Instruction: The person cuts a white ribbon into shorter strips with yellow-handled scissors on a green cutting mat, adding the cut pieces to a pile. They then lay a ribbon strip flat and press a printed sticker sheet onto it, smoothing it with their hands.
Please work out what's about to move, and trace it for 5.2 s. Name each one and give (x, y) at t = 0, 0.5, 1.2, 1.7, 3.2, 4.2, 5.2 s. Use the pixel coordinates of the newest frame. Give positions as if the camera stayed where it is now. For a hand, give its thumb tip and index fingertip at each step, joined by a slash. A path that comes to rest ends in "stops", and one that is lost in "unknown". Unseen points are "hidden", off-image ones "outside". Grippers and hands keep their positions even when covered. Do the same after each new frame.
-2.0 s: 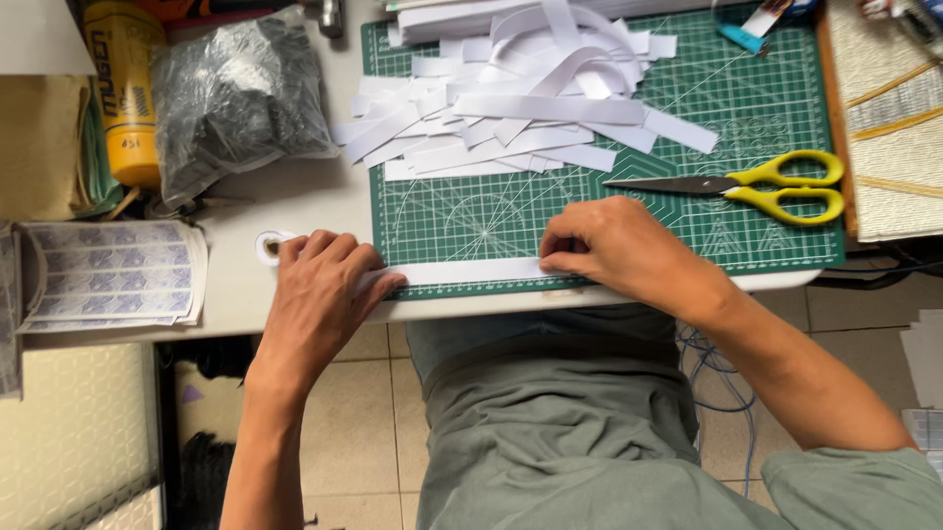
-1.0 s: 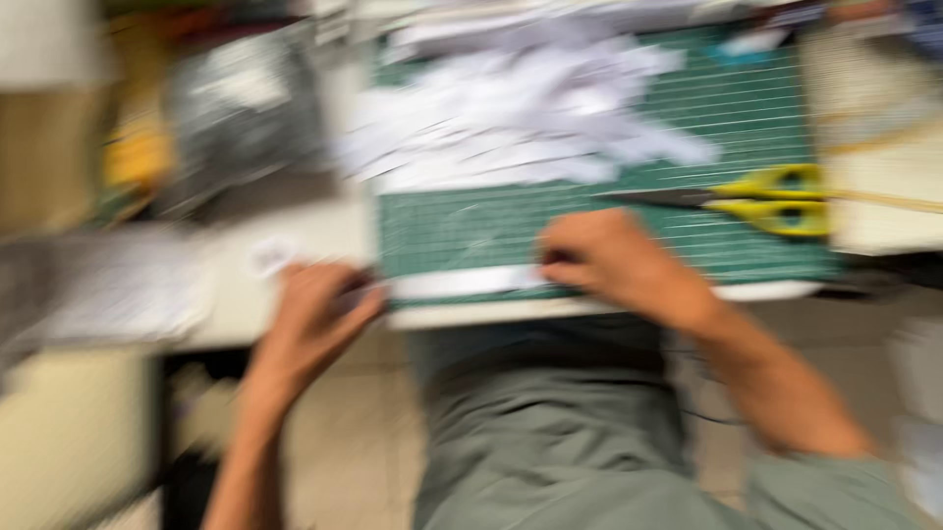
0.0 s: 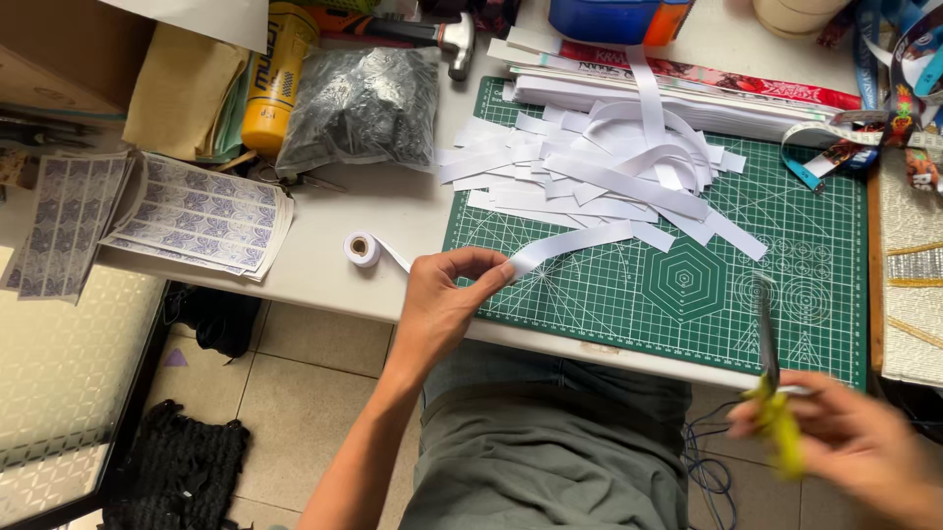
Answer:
yellow-handled scissors: (769, 386) (572, 392) (551, 367) (554, 367) (649, 403) (812, 296) (812, 296)
white ribbon unwinding from a roll: (508, 268) (521, 280) (473, 304) (396, 260) (382, 231) (425, 256) (470, 287)
left hand: (511, 268)/(514, 264) (524, 284)/(526, 265) (522, 297)/(484, 315) (515, 295)/(475, 312) (592, 236)/(600, 197) (538, 301)/(530, 296) (449, 289)/(441, 286)
right hand: (783, 443)/(761, 379) (572, 442)/(559, 390) (546, 419)/(538, 371) (543, 416)/(545, 388) (631, 445)/(628, 405) (702, 320)/(695, 287) (585, 289)/(584, 268)

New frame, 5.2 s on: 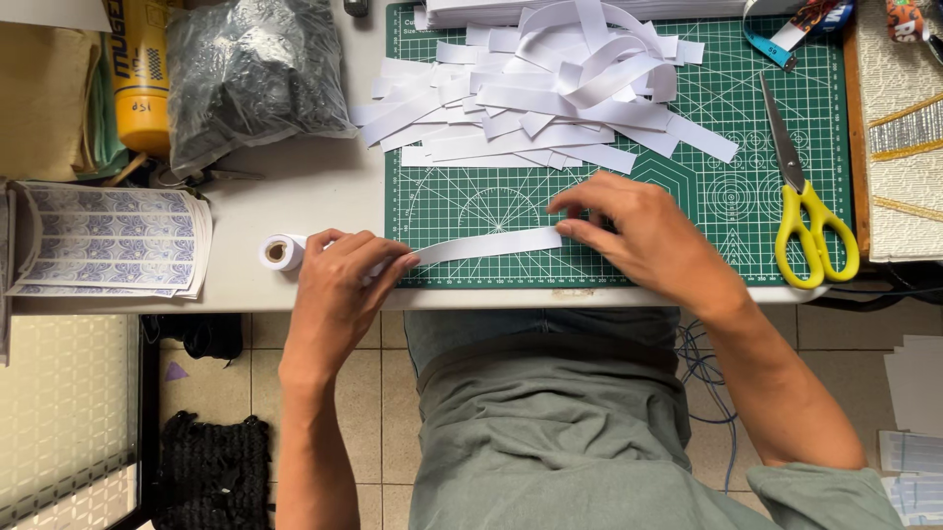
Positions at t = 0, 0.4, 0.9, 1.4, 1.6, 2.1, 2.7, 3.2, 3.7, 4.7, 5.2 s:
yellow-handled scissors: (797, 194) (797, 194) (797, 194) (797, 194) (797, 194) (797, 194) (802, 217) (568, 342) (534, 320) (584, 286) (830, 173)
white ribbon unwinding from a roll: (435, 253) (441, 259) (438, 266) (448, 266) (449, 267) (436, 265) (460, 197) (467, 208) (441, 237) (326, 251) (322, 249)
left hand: (415, 259)/(407, 257) (405, 264)/(391, 260) (398, 264)/(394, 265) (404, 264)/(396, 259) (407, 266)/(397, 259) (393, 269)/(383, 265) (476, 190)/(476, 192) (475, 205)/(480, 193) (492, 228)/(480, 201) (445, 213)/(433, 193) (422, 231)/(415, 206)
right hand: (556, 228)/(552, 206) (548, 257)/(554, 243) (560, 270)/(554, 252) (563, 267)/(567, 252) (563, 266)/(567, 250) (736, 210)/(738, 201) (791, 258)/(784, 222) (581, 389)/(554, 333) (548, 353)/(526, 311) (579, 321)/(577, 283) (806, 215)/(849, 198)

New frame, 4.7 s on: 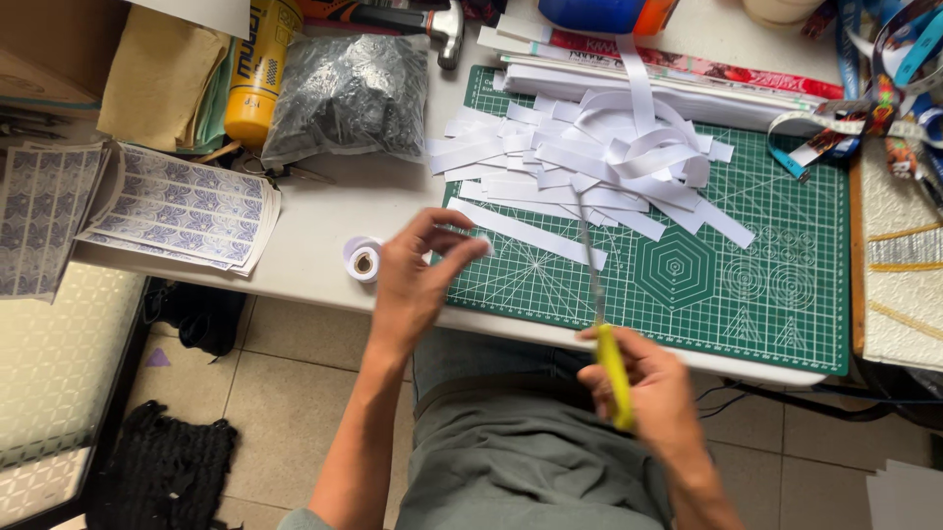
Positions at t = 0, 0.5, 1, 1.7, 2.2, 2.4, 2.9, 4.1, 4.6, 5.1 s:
yellow-handled scissors: (604, 327) (828, 275) (816, 257) (816, 257) (816, 257) (816, 257) (816, 257) (789, 357) (563, 356) (553, 334)
white ribbon unwinding from a roll: (368, 255) (366, 252) (402, 272) (484, 289) (493, 294) (491, 294) (494, 295) (515, 237) (510, 248) (494, 263)
left hand: (482, 243)/(473, 225) (458, 256)/(456, 232) (541, 299)/(546, 272) (439, 281)/(424, 274) (443, 279)/(438, 275) (443, 282)/(435, 274) (431, 284)/(424, 277) (520, 238)/(523, 233) (530, 250)/(531, 232) (530, 263)/(511, 254)
right hand: (581, 372)/(584, 337) (803, 313)/(842, 305) (547, 307)/(547, 283) (586, 313)/(587, 305) (592, 315)/(594, 306) (596, 316)/(598, 307) (595, 316)/(597, 308) (715, 394)/(732, 339) (576, 409)/(546, 350) (544, 384)/(535, 332)

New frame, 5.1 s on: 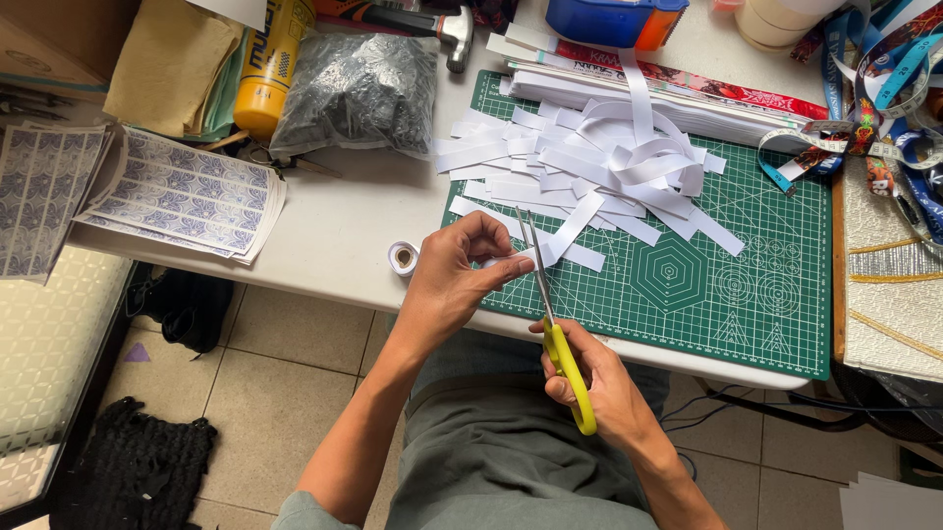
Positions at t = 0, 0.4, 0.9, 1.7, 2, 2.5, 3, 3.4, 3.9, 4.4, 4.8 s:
yellow-handled scissors: (553, 330) (553, 330) (664, 319) (766, 293) stops
white ribbon unwinding from a roll: (494, 262) (496, 260) (419, 230) (418, 241) (441, 251) (500, 276) (489, 291) stops
cut white ribbon strip: (528, 234) (528, 234) (528, 234) (528, 234) (490, 196) (528, 203) stops
cut white ribbon strip: hidden hidden (541, 249) (541, 249) (563, 185) stops
left hand: (529, 263)/(511, 254) (526, 261)/(505, 258) (451, 214)/(437, 207) (421, 233)/(412, 219) (460, 252)/(460, 232) (481, 277)/(473, 266) (435, 272)/(420, 272) (413, 277)/(410, 266) (425, 282)/(418, 272) (434, 287)/(435, 272) (432, 284)/(421, 278)
right hand: (539, 383)/(530, 332) (536, 375)/(532, 342) (638, 351)/(664, 316) (549, 324)/(540, 281) (528, 247)/(525, 214) (554, 274)/(555, 267) (584, 311)/(586, 307) stops

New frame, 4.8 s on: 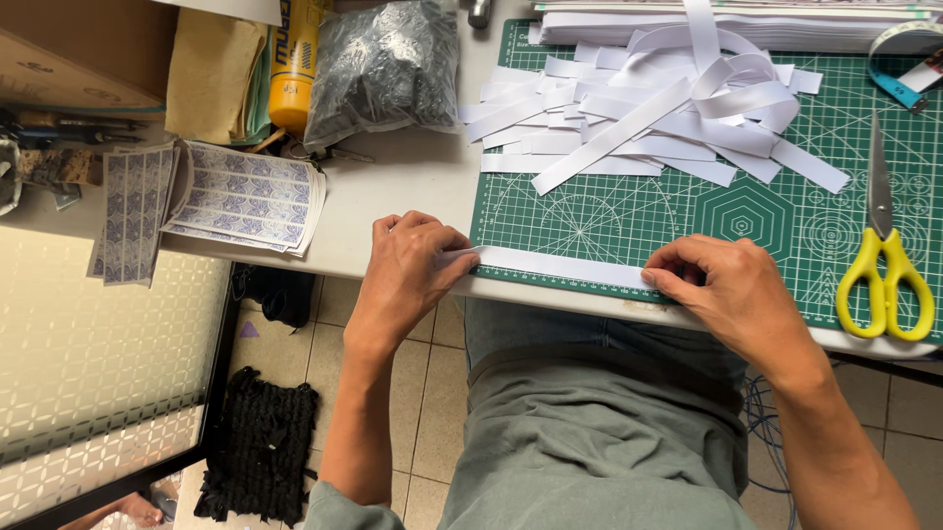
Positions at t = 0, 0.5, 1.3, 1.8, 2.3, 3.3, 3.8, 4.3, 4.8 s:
yellow-handled scissors: (881, 238) (881, 238) (877, 246) (626, 344) (580, 318) (583, 317) (914, 251) (932, 237) (932, 237)
white ribbon unwinding from a roll: (538, 264) (565, 241) (559, 224) (546, 207) (549, 221) (551, 230) (438, 224) (440, 227) (433, 233)
left hand: (477, 259)/(466, 253) (517, 256)/(508, 250) (531, 237)/(530, 236) (527, 215)/(527, 216) (543, 231)/(545, 233) (544, 241)/(545, 243) (431, 174)/(438, 165) (440, 188)/(448, 179) (437, 218)/(443, 205)
right hand: (647, 277)/(649, 269) (736, 234)/(762, 199) (858, 296)/(878, 257) (629, 404)/(598, 357) (570, 369)/(566, 325) (574, 354)/(580, 336) (878, 276)/outside (883, 236)/(897, 216) (597, 221)/(596, 205)

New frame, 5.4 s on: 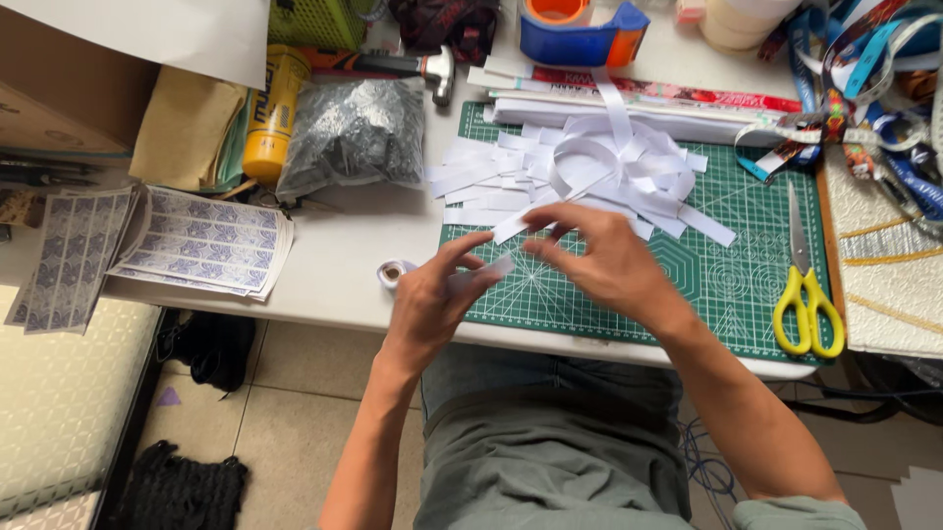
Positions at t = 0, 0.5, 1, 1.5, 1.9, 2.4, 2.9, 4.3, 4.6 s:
yellow-handled scissors: (802, 274) (802, 274) (802, 274) (802, 274) (802, 274) (802, 274) (801, 283) (528, 340) (529, 342)
white ribbon unwinding from a roll: (435, 274) (493, 286) (488, 310) (488, 309) (502, 307) (486, 264) (495, 249) (488, 284) (488, 284)
left hand: (494, 278)/(485, 232) (451, 289)/(437, 281) (432, 303)/(429, 300) (436, 300)/(431, 295) (444, 301)/(436, 296) (461, 274)/(455, 270) (479, 257)/(478, 258) (503, 281)/(489, 274) (499, 280)/(484, 277)
right hand: (537, 242)/(534, 215) (586, 282)/(588, 276) (591, 322)/(590, 315) (593, 318)/(594, 311) (600, 317)/(601, 310) (684, 267)/(690, 253) (798, 338)/(827, 315) (541, 393)/(523, 352) (538, 391)/(526, 360)

